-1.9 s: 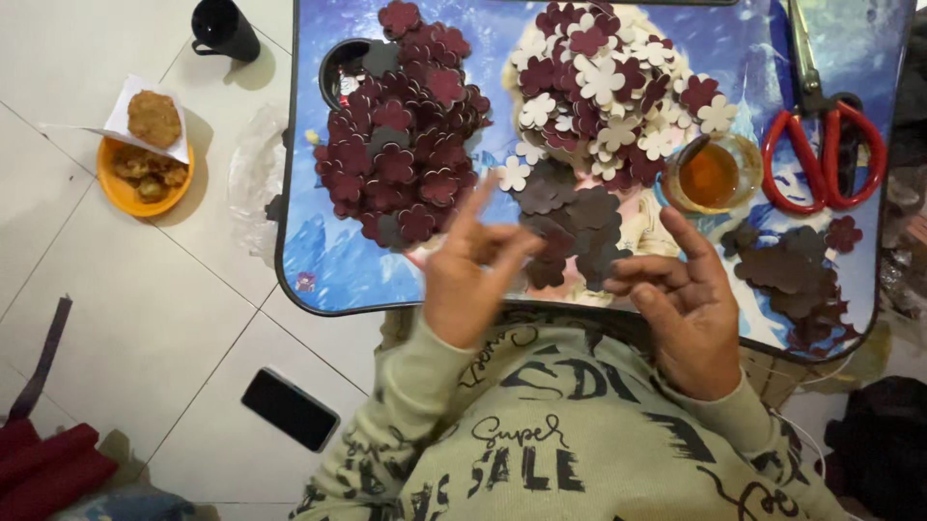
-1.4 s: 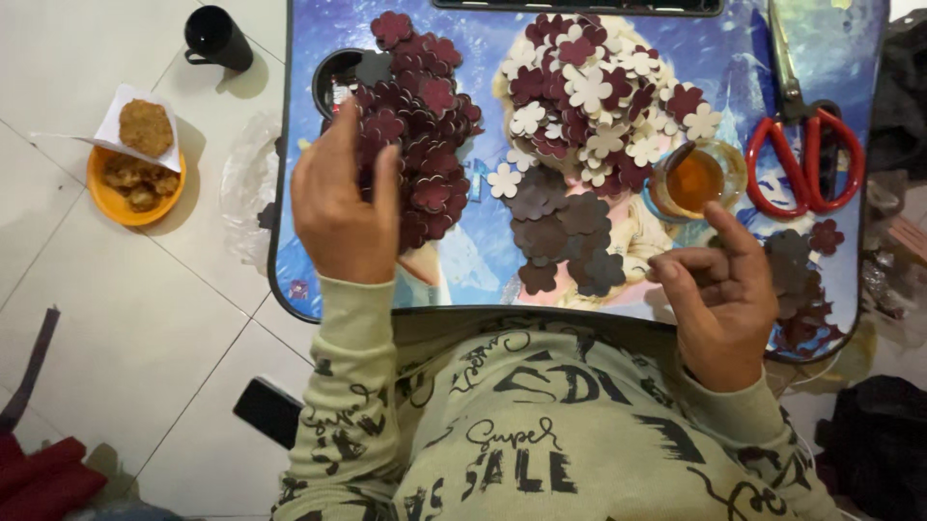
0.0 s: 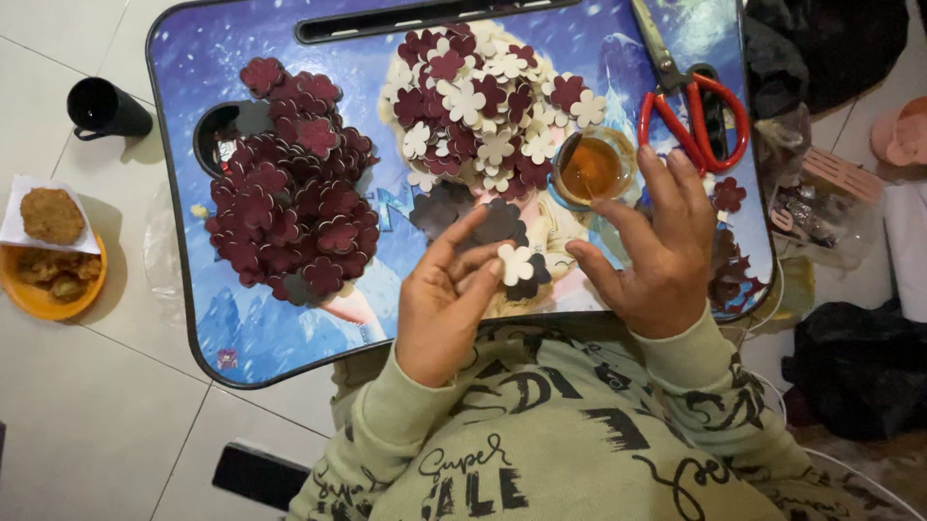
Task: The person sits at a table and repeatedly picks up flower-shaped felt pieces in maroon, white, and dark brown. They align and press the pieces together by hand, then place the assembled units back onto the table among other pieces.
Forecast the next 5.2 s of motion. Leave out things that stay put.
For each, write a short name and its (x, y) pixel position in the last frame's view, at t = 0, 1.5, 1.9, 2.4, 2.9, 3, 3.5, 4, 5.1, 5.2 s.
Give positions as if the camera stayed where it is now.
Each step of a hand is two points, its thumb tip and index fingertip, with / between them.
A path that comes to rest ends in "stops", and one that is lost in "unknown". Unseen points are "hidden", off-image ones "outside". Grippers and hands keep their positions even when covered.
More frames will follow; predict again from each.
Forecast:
maroon felt flower with white back: (516, 263) (543, 290) (549, 298) (577, 290) (570, 290) (571, 288) (569, 288) (566, 287) (527, 268) (526, 268)
left hand: (495, 265)/(483, 211) (521, 292)/(497, 221) (510, 292)/(497, 238) (427, 219)/(424, 208) (454, 227)/(441, 215) (441, 222)/(432, 214) (464, 254)/(453, 230) (509, 241)/(501, 221) (509, 246)/(500, 244) (509, 245)/(500, 244)
right hand: (572, 243)/(601, 206) (597, 298)/(588, 277) (571, 305)/(591, 265) (596, 291)/(604, 242) (589, 290)/(593, 240) (590, 288)/(594, 239) (589, 287)/(593, 238) (585, 288)/(588, 238) (543, 262)/(538, 199) (543, 261)/(537, 199)

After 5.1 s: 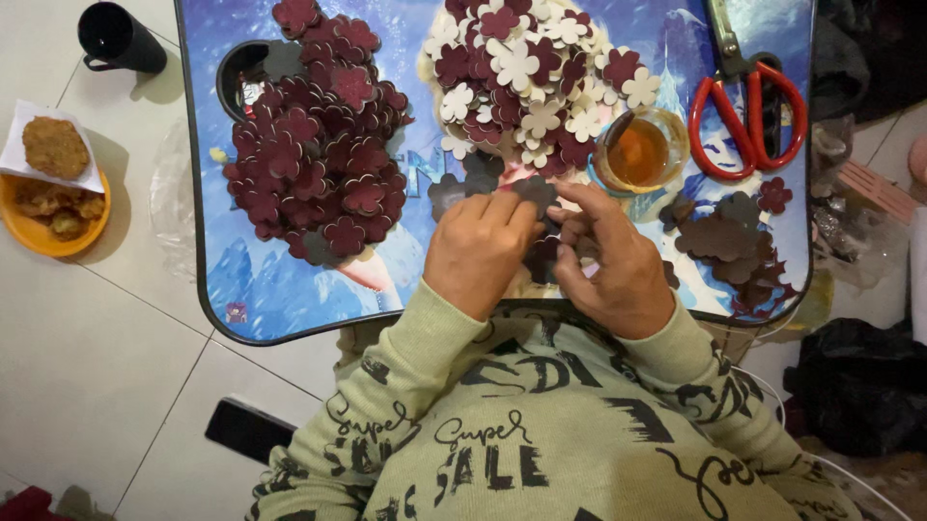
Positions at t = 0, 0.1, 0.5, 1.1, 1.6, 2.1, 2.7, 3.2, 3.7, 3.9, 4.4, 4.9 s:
maroon felt flower with white back: (546, 253) (546, 254) (544, 249) (566, 270) (538, 308) (550, 280) (581, 279) (561, 287) (561, 282) (560, 279) (558, 277) (555, 273)
dark brown felt flower: hidden hidden hidden hidden hidden (490, 211) (543, 262) hidden hidden hidden hidden hidden
left hand: (530, 229)/(520, 225) (529, 228)/(520, 226) (529, 201)/(517, 202) (524, 213)/(512, 207) (537, 223)/(524, 218) (481, 210)/(482, 206) (528, 269)/(525, 218) (533, 282)/(537, 222) (528, 276)/(524, 216) (527, 275)/(525, 218) (529, 275)/(525, 217) (544, 281)/(524, 215)
right hand: (563, 248)/(567, 183) (563, 248)/(567, 183) (561, 245)/(566, 170) (582, 272)/(592, 188) (563, 303)/(555, 236) (566, 282)/(579, 199) (602, 280)/(626, 201) (584, 289)/(606, 208) (584, 283)/(611, 208) (582, 280)/(612, 207) (576, 277)/(612, 206) (572, 278)/(606, 207)

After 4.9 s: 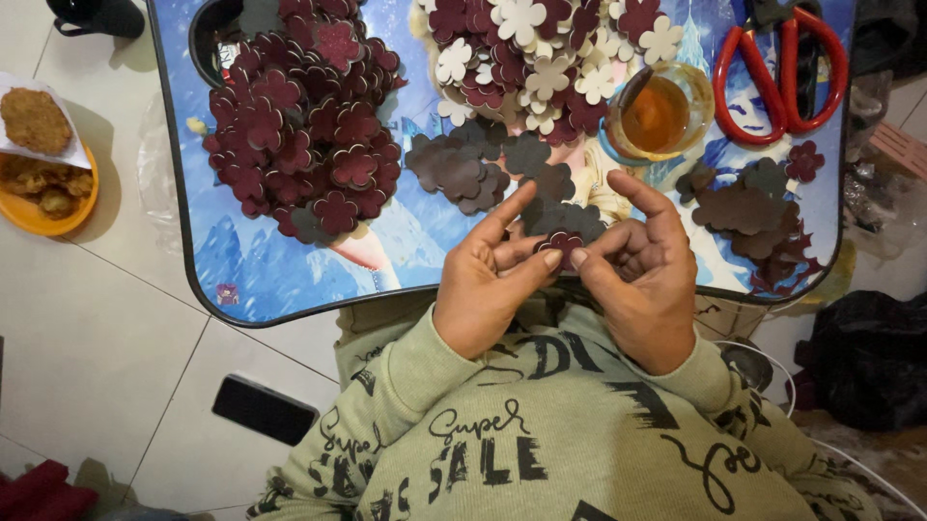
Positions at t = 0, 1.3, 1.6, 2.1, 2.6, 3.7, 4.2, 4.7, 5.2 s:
maroon felt flower with white back: (562, 249) (562, 260) (558, 257) (563, 257) (560, 265) (451, 197) hidden hidden hidden
left hand: (551, 258)/(530, 187) (550, 259)/(528, 190) (549, 257)/(529, 191) (555, 264)/(540, 191) (545, 268)/(538, 203) (450, 218)/(430, 176) (391, 236)/(365, 215) (394, 281)/(388, 267) (527, 107)/(526, 62)
right hand: (580, 254)/(618, 177) (588, 256)/(612, 180) (583, 271)/(614, 183) (586, 257)/(626, 175) (590, 263)/(628, 172) (599, 284)/(656, 171) (642, 249)/(718, 183) (631, 267)/(667, 246) (633, 231)/(669, 195)

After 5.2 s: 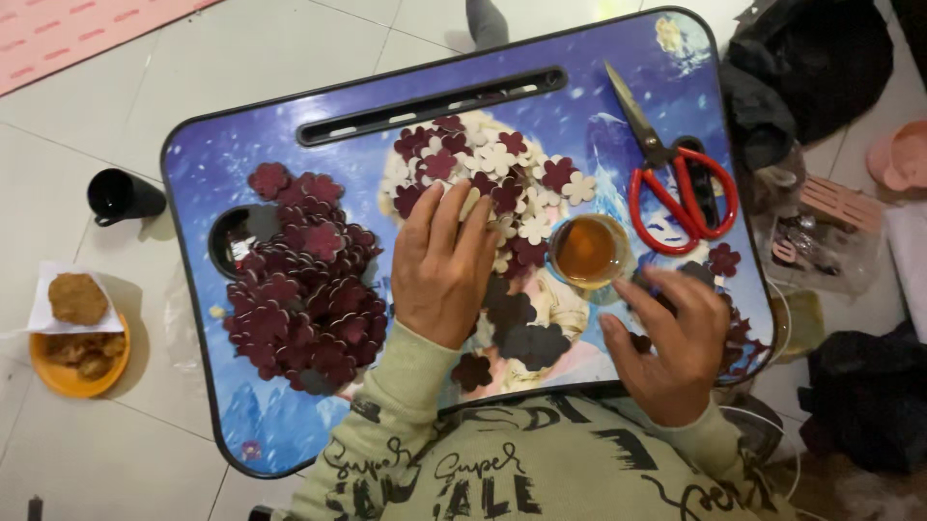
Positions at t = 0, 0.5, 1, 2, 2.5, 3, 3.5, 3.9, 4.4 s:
maroon felt flower with white back: hidden hidden (529, 296) (554, 328) (549, 336) (546, 381) (584, 380) (560, 374) (559, 374)
left hand: (489, 231)/(481, 201) (489, 250)/(489, 233) (509, 306)/(500, 265) (531, 334)/(519, 269) (527, 335)/(512, 269) (530, 368)/(524, 354) (529, 354)/(524, 327) (514, 358)/(522, 330) (541, 357)/(521, 347)
right hand: (605, 317)/(626, 284) (554, 293)/(579, 250) (573, 321)/(604, 288) (586, 346)/(558, 331) (592, 356)/(566, 341) (571, 384)/(583, 347) (608, 376)/(610, 330) (579, 367)/(568, 317) (577, 367)/(565, 315)

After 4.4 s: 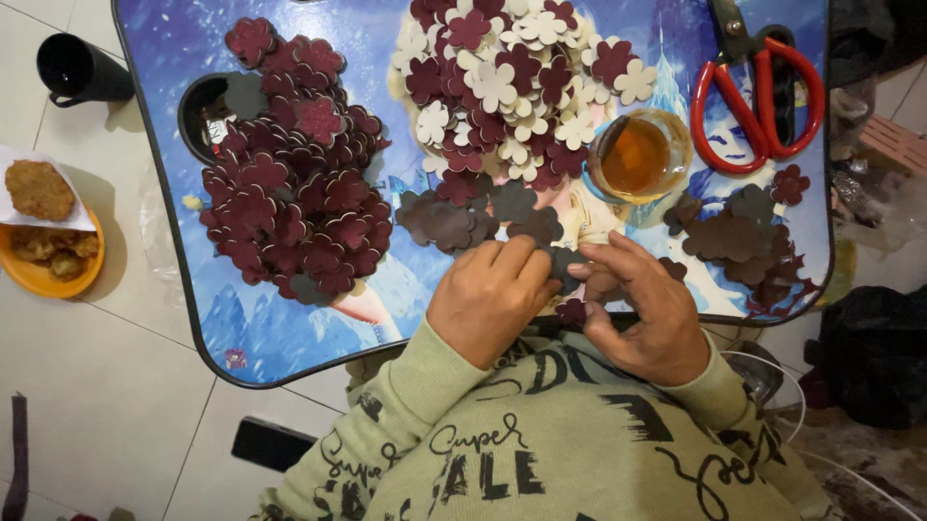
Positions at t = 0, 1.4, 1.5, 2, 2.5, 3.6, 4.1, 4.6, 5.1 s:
maroon felt flower with white back: (572, 311) (602, 278) (588, 289) (563, 309) (559, 308) (551, 298) stops
left hand: (554, 292)/(535, 280) (499, 267)/(501, 265) (513, 270)/(515, 270) (530, 292)/(529, 296) (532, 292)/(534, 296) (541, 302)/(529, 264) stops
right hand: (591, 305)/(589, 247) (625, 277)/(655, 209) (618, 286)/(643, 210) (588, 301)/(590, 216) (583, 299)/(586, 215) (592, 284)/(598, 212) (578, 299)/(585, 219) (576, 303)/(582, 219) (587, 289)/(593, 215)

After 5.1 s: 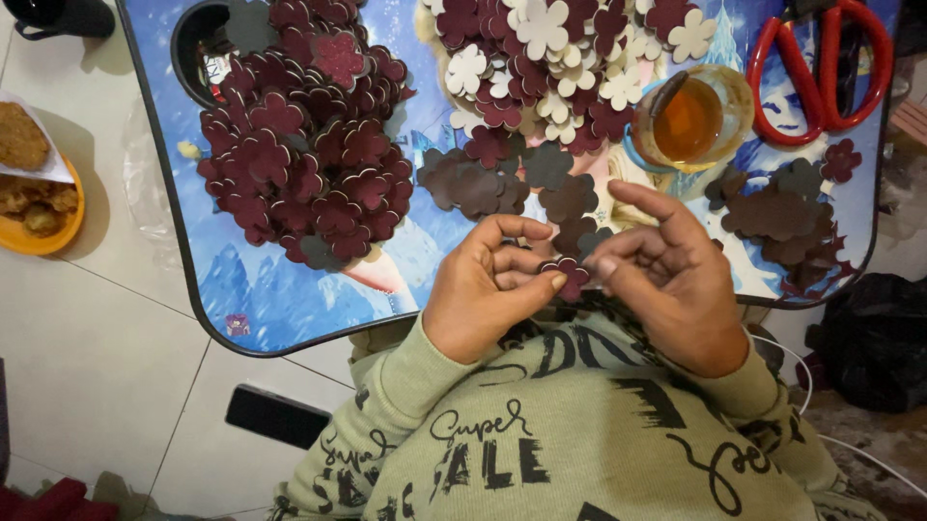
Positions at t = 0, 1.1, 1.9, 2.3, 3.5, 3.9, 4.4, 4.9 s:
maroon felt flower with white back: (566, 278) (582, 259) (596, 250) (602, 250) (499, 236) (415, 243) stops
left hand: (556, 281)/(547, 234) (552, 270)/(497, 166) (578, 259)/(532, 171) (584, 257)/(536, 168) (495, 235)/(430, 167) (510, 246)/(506, 216) (555, 215)/(561, 181) (533, 169)/(532, 149)
right hand: (606, 267)/(615, 190) (606, 266)/(628, 184) (615, 258)/(652, 179) (620, 254)/(654, 180) (625, 235)/(648, 179) (679, 211)/(720, 164) (629, 174)/(669, 125) (632, 197)/(674, 157)

